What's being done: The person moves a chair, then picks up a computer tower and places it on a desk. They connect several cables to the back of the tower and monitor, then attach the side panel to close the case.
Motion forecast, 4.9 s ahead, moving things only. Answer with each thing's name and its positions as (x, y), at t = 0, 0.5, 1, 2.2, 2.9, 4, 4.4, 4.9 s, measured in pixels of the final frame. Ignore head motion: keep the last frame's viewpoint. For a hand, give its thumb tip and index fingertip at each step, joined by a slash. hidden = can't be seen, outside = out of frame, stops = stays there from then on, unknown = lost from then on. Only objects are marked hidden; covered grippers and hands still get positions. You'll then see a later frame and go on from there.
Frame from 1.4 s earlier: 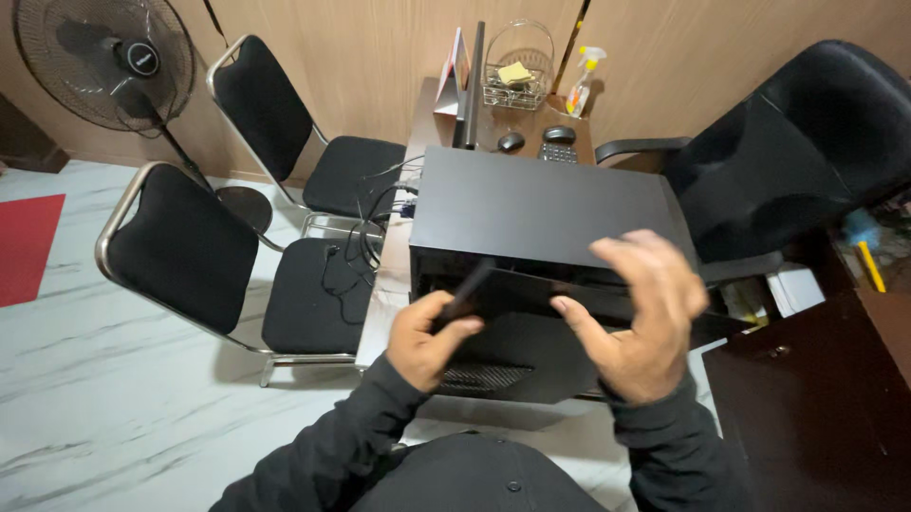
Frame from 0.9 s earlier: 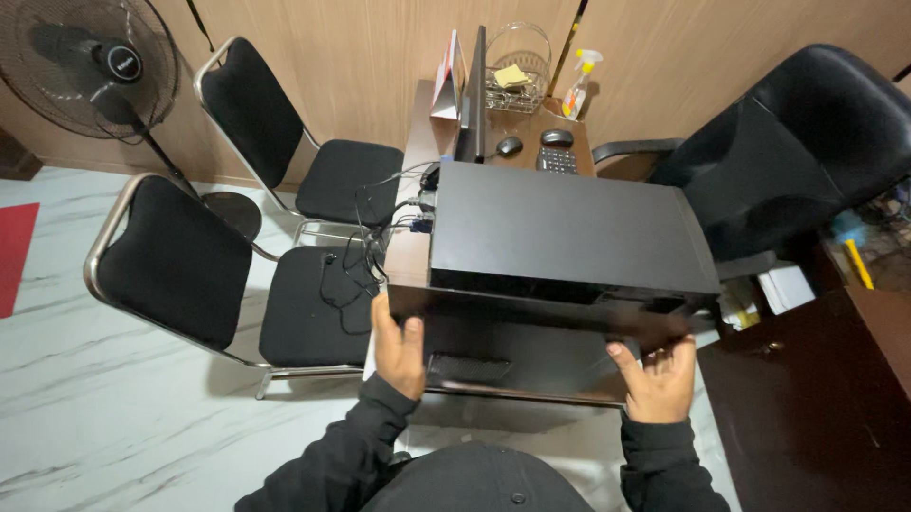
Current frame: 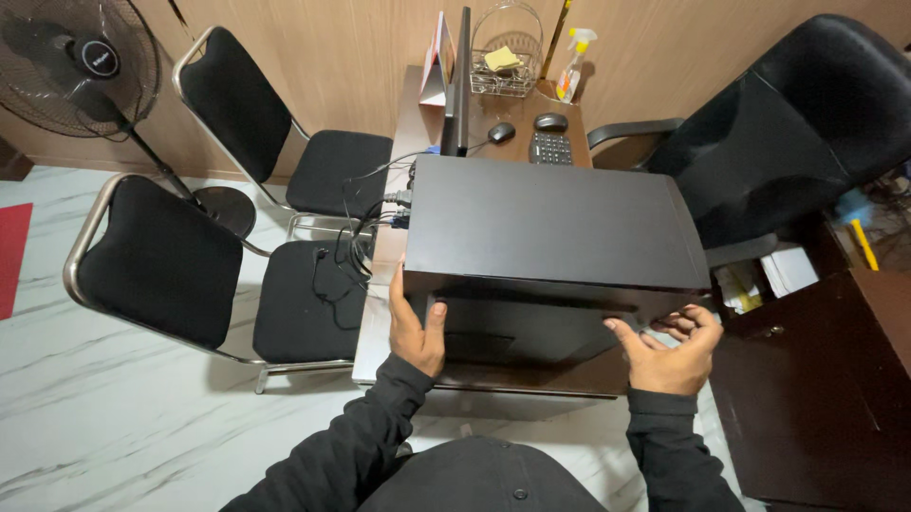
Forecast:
left hand: (440, 301)/(399, 262) (439, 303)/(397, 268) (472, 308)/(389, 267) (466, 308)/(378, 263) (481, 295)/(384, 251) (432, 313)/(421, 261) (432, 309)/(421, 259) (431, 303)/(423, 250)
right hand: (611, 319)/(683, 304) (610, 316)/(707, 295) (614, 314)/(694, 281) (631, 317)/(672, 269) (625, 312)/(672, 269) (640, 315)/(671, 274) (653, 305)/(677, 274) (660, 293)/(681, 264)

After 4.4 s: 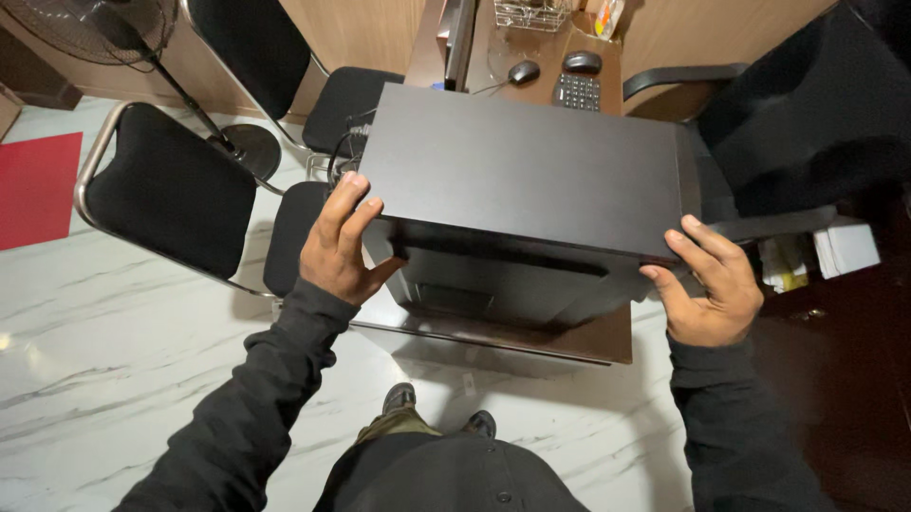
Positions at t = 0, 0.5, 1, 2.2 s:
black computer case side panel: (507, 279) (512, 282) (514, 267) (199, 453)
left hand: (400, 260)/(376, 203) (401, 253)/(379, 193) (421, 242)/(379, 177) outside
right hand: (640, 273)/(669, 239) (650, 261)/(676, 229) (632, 256)/(683, 216) outside

